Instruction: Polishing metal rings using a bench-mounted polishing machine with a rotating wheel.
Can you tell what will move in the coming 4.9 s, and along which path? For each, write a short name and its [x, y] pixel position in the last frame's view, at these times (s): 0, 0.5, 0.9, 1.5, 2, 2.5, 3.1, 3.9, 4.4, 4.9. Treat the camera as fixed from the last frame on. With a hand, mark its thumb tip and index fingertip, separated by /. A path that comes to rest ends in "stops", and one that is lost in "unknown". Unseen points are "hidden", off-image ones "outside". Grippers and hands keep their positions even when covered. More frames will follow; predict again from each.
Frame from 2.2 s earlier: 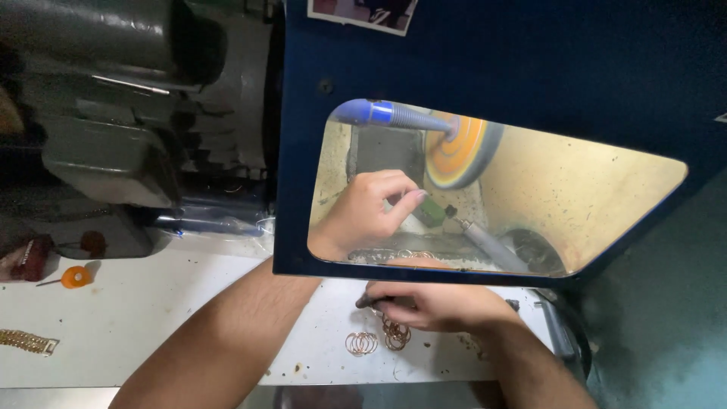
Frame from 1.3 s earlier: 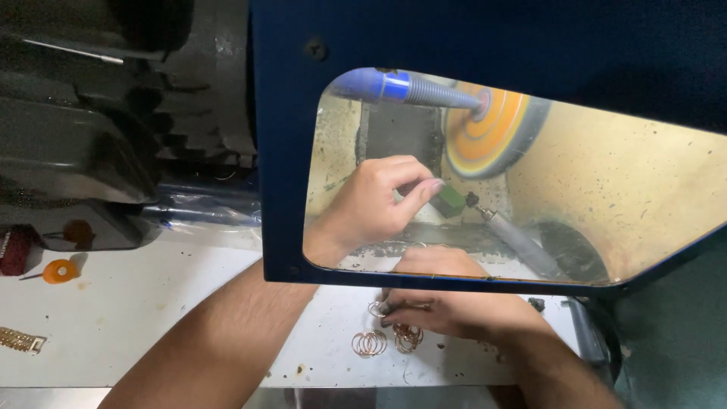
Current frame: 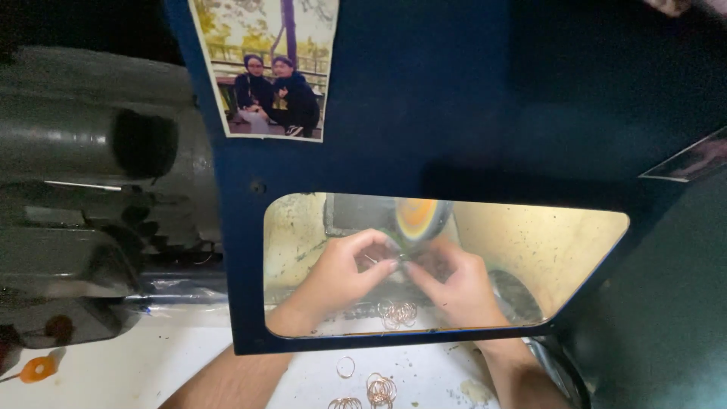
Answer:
thin metal ring: [400, 258] [401, 258] [399, 254] [403, 246] [406, 246] [406, 244] [418, 268] [410, 249] [395, 247] [386, 236]
green polishing compound bar: [392, 257] [392, 257] [392, 257] [392, 257] [392, 257] [392, 257] [392, 257] hidden hidden [410, 261]
left hand: [397, 265]/[397, 245] [397, 268]/[398, 252] [396, 260]/[395, 262] [399, 245]/[399, 258] [405, 249]/[403, 257] [405, 247]/[405, 255] [414, 279]/[412, 276] [408, 252]/[403, 262] [395, 255]/[392, 255] [386, 244]/[381, 248]
right hand: [398, 266]/[415, 257] [407, 265]/[404, 254] [405, 261]/[401, 254] [407, 246]/[393, 260] [407, 249]/[398, 268] [409, 248]/[398, 266] [418, 266]/[412, 280] [413, 253]/[399, 261] [395, 262]/[395, 245] [400, 272]/[398, 244]

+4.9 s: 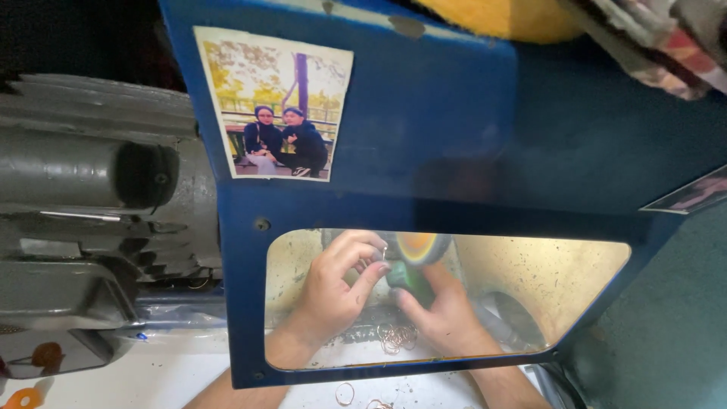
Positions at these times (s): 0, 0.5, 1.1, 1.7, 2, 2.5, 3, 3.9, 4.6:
thin metal ring: [385, 256] [384, 257] [395, 268] [402, 264] [405, 266] [407, 266] [407, 268] [418, 288] [408, 266]
green polishing compound bar: [410, 282] [410, 282] hidden hidden hidden hidden hidden [393, 258] [393, 258]
left hand: [385, 264]/[380, 268] [384, 265]/[383, 268] [391, 270]/[394, 278] [404, 267]/[408, 280] [406, 270]/[408, 279] [409, 271]/[412, 283] [406, 272]/[406, 279] [414, 297]/[415, 292] [408, 270]/[403, 285]
right hand: [399, 291]/[396, 262] [397, 288]/[398, 265] [403, 279]/[397, 265] [409, 271]/[400, 289] [410, 270]/[404, 292] [411, 268]/[402, 286] [409, 271]/[402, 287] [416, 286]/[404, 288] [410, 271]/[401, 285]

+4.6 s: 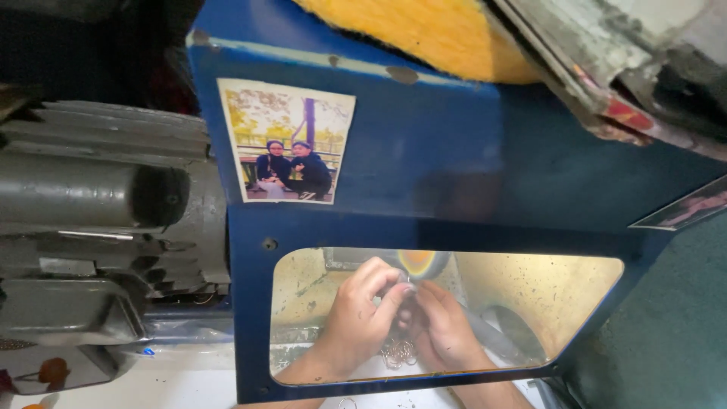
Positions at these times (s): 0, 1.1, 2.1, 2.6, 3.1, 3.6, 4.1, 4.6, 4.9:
thin metal ring: [409, 281] [412, 299] [403, 283] [400, 274] [401, 275] [402, 284] [411, 280] [416, 282] [420, 279]
clear plastic bag marked 26: [194, 356] [194, 356] [194, 356] [194, 356] [194, 356] [204, 380] [213, 403] [216, 398] [224, 383]
left hand: [408, 285]/[404, 299] [411, 306]/[409, 307] [398, 285]/[401, 298] [401, 282]/[404, 285] [402, 282]/[404, 288] [399, 286]/[400, 293] [408, 282]/[413, 281] [405, 294]/[404, 294] [409, 323]/[405, 320]
right hand: [411, 286]/[402, 299] [411, 299]/[404, 310] [411, 294]/[407, 288] [409, 282]/[397, 279] [413, 282]/[401, 281] [413, 287]/[409, 274] [416, 283]/[406, 276] [423, 285]/[421, 279] [423, 284]/[422, 274]

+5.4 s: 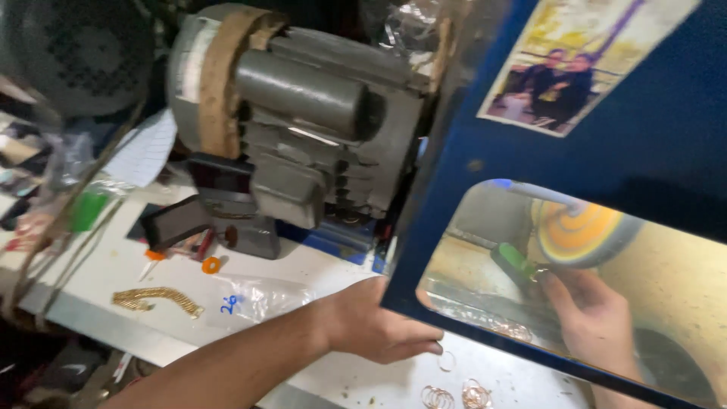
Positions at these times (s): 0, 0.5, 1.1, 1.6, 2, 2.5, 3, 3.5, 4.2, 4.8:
thin metal ring: [538, 274] [547, 272] [543, 271] [533, 263] [539, 259] [541, 265] [535, 263] [534, 263] [530, 255] [533, 265]
clear plastic bag marked 26: [264, 302] [241, 307] [198, 291] [225, 277] stops
left hand: [439, 346]/[424, 339] outside/[364, 398] [268, 376]/[269, 338] [523, 265]/[519, 268] [537, 255]/[545, 261] [539, 260]/[541, 267] [533, 257]/[536, 265] [534, 261]/[535, 269] [533, 259]/[526, 270] [536, 268]/[534, 276]
right hand: [548, 278]/[549, 266] [552, 276]/[553, 271] [549, 275]/[547, 269] [538, 271]/[532, 265] [544, 265]/[531, 272] [548, 268]/[532, 269] [541, 268]/[527, 265] [538, 267]/[526, 262] [535, 266]/[527, 255] [536, 274]/[531, 263]

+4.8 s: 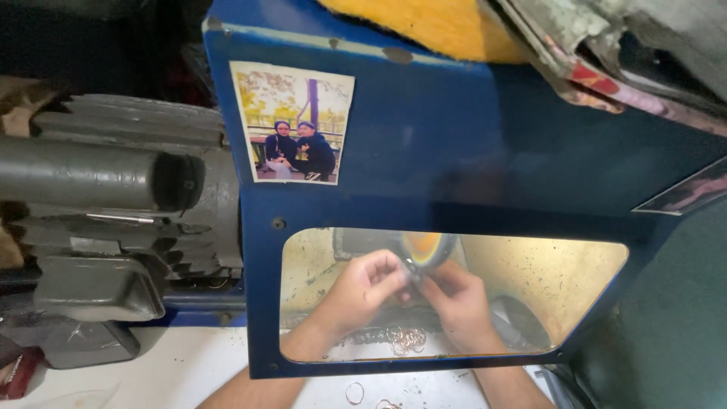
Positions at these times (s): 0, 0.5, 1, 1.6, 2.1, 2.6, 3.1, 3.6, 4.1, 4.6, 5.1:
thin metal ring: [410, 272] [413, 294] [415, 282] [409, 267] [411, 274] [407, 265] [413, 277] [409, 265] [413, 272] stops
left hand: [410, 275]/[411, 283] [410, 296]/[405, 307] [407, 285]/[410, 288] [410, 271]/[419, 277] [408, 273]/[410, 283] [403, 268]/[411, 270] [406, 278]/[404, 285] [405, 271]/[406, 277] [409, 271]/[415, 273] [412, 279]/[411, 282] [406, 285]/[405, 277]
right hand: [416, 278]/[411, 268] [417, 299]/[418, 287] [419, 283]/[413, 275] [416, 271]/[408, 267] [416, 281]/[410, 273] [411, 274]/[406, 263] [418, 283]/[415, 270] [415, 275]/[411, 264] [420, 273]/[412, 268] [420, 279]/[415, 265] [420, 281]/[418, 270]

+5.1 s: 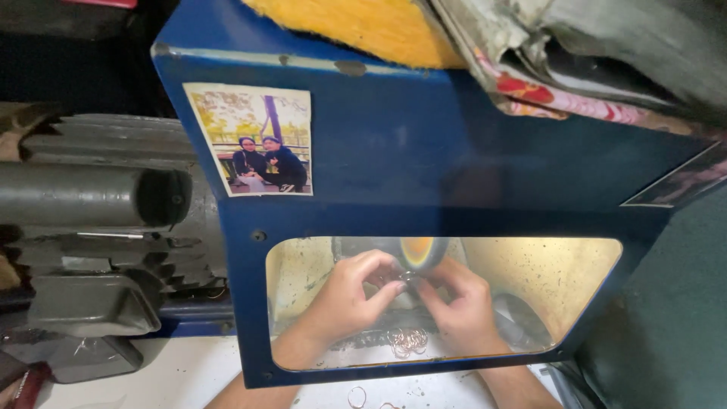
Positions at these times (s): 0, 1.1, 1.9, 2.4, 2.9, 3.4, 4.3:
thin metal ring: [408, 277] [404, 271] [407, 277] [406, 279] [409, 277] [413, 278] [429, 325]
left hand: [402, 285]/[400, 277] [401, 277]/[400, 280] [401, 280]/[393, 286] [399, 277]/[397, 279] [405, 271]/[410, 281] [408, 273]/[412, 291] [391, 266]/[392, 273]
right hand: [417, 281]/[414, 270] [409, 274]/[405, 262] [413, 280]/[406, 278] [411, 286]/[406, 277] [411, 282]/[407, 275] [414, 284]/[414, 288] [436, 321]/[431, 320]

